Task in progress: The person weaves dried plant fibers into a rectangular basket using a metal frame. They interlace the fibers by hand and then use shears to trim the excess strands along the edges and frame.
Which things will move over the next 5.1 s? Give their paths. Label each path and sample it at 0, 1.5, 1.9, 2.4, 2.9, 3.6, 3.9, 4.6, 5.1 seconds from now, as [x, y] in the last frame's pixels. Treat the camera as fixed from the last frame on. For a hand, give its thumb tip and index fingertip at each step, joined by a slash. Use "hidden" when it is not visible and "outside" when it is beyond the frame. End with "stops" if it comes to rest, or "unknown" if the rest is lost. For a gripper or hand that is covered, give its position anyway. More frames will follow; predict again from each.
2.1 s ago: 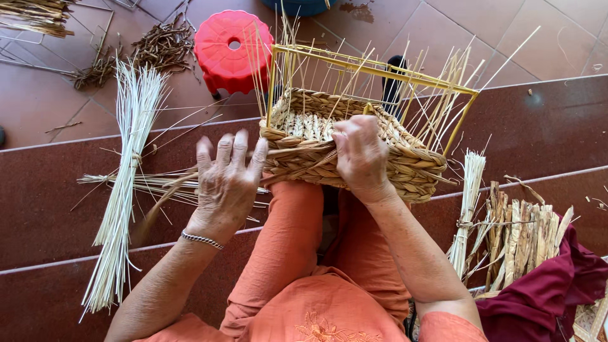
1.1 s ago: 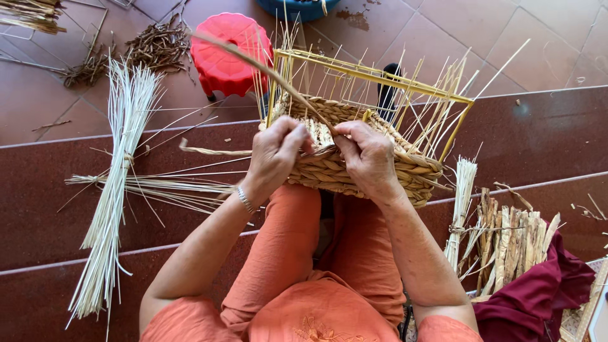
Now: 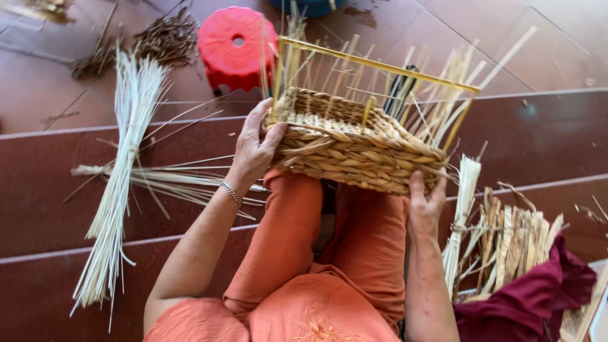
woven basket on yellow metal frame: [364, 133] [393, 103] [382, 104] [358, 98] [379, 96] [411, 88] [417, 82] stops
black-handled shears: hidden [413, 313] [413, 313] [413, 313] [404, 297] [515, 273] [533, 131] [521, 109] [543, 129]
left hand: [284, 125]/[273, 101] [315, 51]/[323, 53] [315, 56]/[317, 43] [323, 42]/[328, 36] [322, 26]/[320, 25] [411, 75]/[416, 65] [411, 71]/[415, 65] [417, 75]/[429, 67] [412, 48]/[410, 48]
right hand: [416, 175]/[432, 162] [474, 145]/[467, 131] [470, 175]/[473, 161] [401, 302]/[402, 305] [379, 323]/[396, 310] [494, 292]/[488, 264] [468, 177]/[508, 141] [457, 163]/[488, 122] [478, 170]/[508, 137]

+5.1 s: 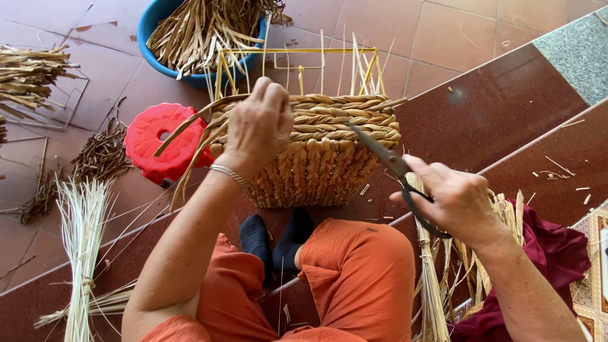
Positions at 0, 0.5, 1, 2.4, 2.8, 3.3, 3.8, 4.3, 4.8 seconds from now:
woven basket on yellow metal frame: [306, 133] [299, 135] [299, 138] [228, 158] [226, 160] [306, 153] [301, 151] [297, 147] [296, 145]
black-handled shears: [399, 169] [475, 184] [433, 147] [362, 171] [348, 164] [419, 140] [402, 136] [278, 176] [241, 176]
left hand: [288, 106]/[285, 106] [389, 105]/[386, 94] [379, 109]/[378, 108] [200, 172]/[160, 122] [157, 173]/[125, 129] [216, 186]/[203, 157] [204, 177]/[190, 159] [238, 177]/[236, 169] [224, 171]/[225, 168]
right hand: [395, 197]/[410, 156] [450, 209]/[472, 172] [418, 175]/[430, 136] [353, 168]/[353, 172] [348, 162]/[344, 166] [424, 140]/[423, 138] [407, 149]/[419, 137] [317, 201]/[316, 167] [282, 201]/[276, 169]

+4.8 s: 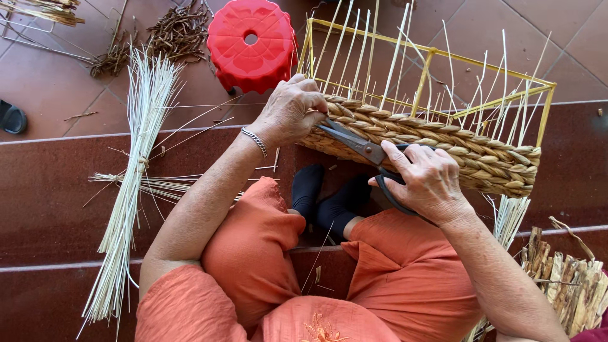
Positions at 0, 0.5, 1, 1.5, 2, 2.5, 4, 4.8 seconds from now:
woven basket on yellow metal frame: [423, 123] [421, 125] [420, 125] [419, 128] [419, 128] [414, 129] [378, 136] [344, 123]
black-handled shears: [374, 154] [364, 150] [386, 154] [408, 156] [382, 150] [459, 153] [529, 213] [518, 244]
left hand: [320, 118]/[322, 115] [323, 113]/[323, 111] [312, 90]/[314, 79] [350, 104]/[348, 104] [347, 103]/[345, 103] [308, 126]/[312, 122] [269, 102]/[262, 89] [263, 103]/[256, 92]
right hand: [374, 182]/[385, 144] [362, 175]/[373, 137] [379, 179]/[396, 142] [399, 181]/[422, 144] [379, 175]/[392, 136] [443, 165]/[467, 144] [513, 220]/[532, 199] [495, 266]/[531, 237]

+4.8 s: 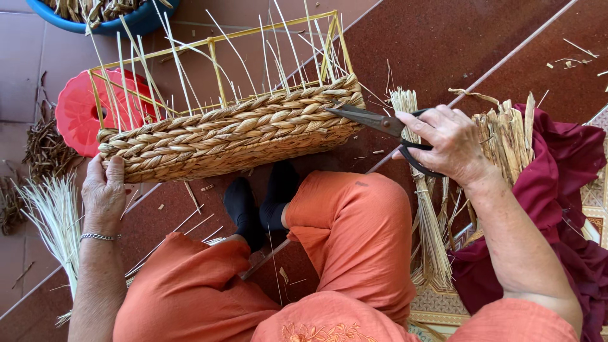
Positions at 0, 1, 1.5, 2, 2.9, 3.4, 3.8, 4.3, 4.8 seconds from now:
black-handled shears: [394, 127] [381, 129] [368, 127] [413, 124] [368, 117] [398, 116] [420, 125] [388, 129] [383, 131]
left hand: [118, 157]/[111, 151] [340, 107]/[335, 98] [332, 102]/[329, 104] [322, 85]/[330, 78] [333, 82]/[330, 87] [306, 132]/[310, 130] [326, 131]/[329, 132] [323, 142]/[322, 142] [319, 145]/[317, 148]
right hand: [392, 157]/[398, 115] [385, 153]/[387, 113] [371, 154]/[374, 113] [401, 152]/[421, 114] [366, 143]/[374, 102] [392, 143]/[409, 102] [413, 151]/[430, 110] [394, 146]/[393, 117] [389, 153]/[386, 124]

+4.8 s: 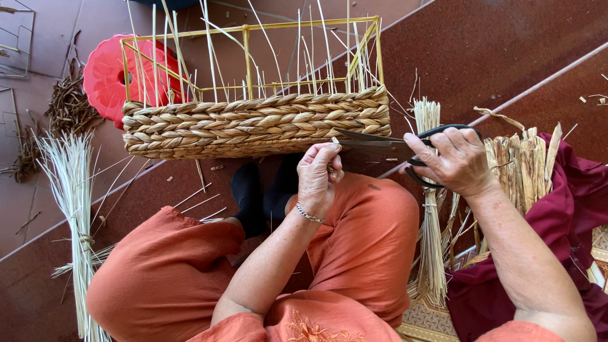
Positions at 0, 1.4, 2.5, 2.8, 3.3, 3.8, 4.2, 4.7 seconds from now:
black-handled shears: [401, 143] [431, 155] [439, 152] [480, 155] [467, 181] [469, 182] [455, 190] [437, 177]
left hand: [335, 146]/[333, 149] [336, 149]/[342, 152] [338, 149]/[341, 149] [346, 169]/[345, 159] [373, 138]/[373, 140] [377, 148]/[376, 145] [371, 143]/[374, 140] [372, 130]/[369, 126]
right hand: [403, 165]/[406, 136] [437, 175]/[428, 150] [446, 168]/[438, 162] [491, 177]/[473, 149] [482, 196]/[459, 171] [475, 197]/[461, 173] [462, 208]/[452, 179] [421, 208]/[446, 168]

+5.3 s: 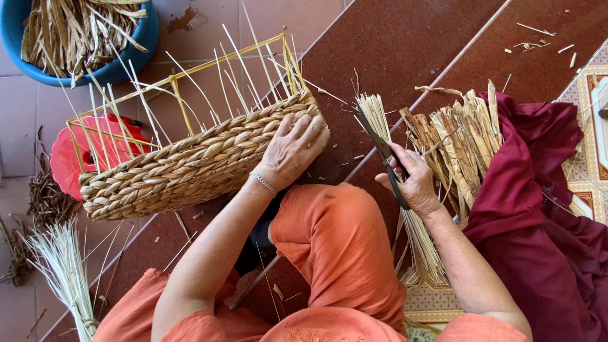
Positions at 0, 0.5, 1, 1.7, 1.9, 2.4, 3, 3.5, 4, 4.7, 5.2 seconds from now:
woven basket on yellow metal frame: [199, 144] [202, 145] [205, 146] [205, 146] [205, 146] [205, 146] [206, 148] [211, 142] [229, 156] [201, 134] [161, 141]
black-handled shears: [386, 157] [367, 182] [344, 185] [341, 182] [341, 179] [343, 174] [378, 161] [351, 93] [342, 103] [235, 108] [141, 131]
left hand: [312, 143]/[331, 125] [326, 124]/[323, 123] [337, 124]/[338, 125] [347, 128]/[344, 126] [350, 126]/[349, 122] [353, 128]/[352, 126] [285, 191]/[289, 177] [230, 203]/[208, 170] [119, 226]/[118, 220] [137, 222]/[145, 209] [142, 219]/[124, 213]
right hand: [374, 177]/[390, 142] [357, 198]/[368, 171] [334, 200]/[348, 173] [334, 181]/[339, 168] [333, 178]/[340, 167] [336, 170]/[342, 157] [367, 168]/[368, 163] [336, 107]/[347, 89] [326, 116]/[336, 104] [227, 129]/[225, 93] [141, 157]/[134, 116]

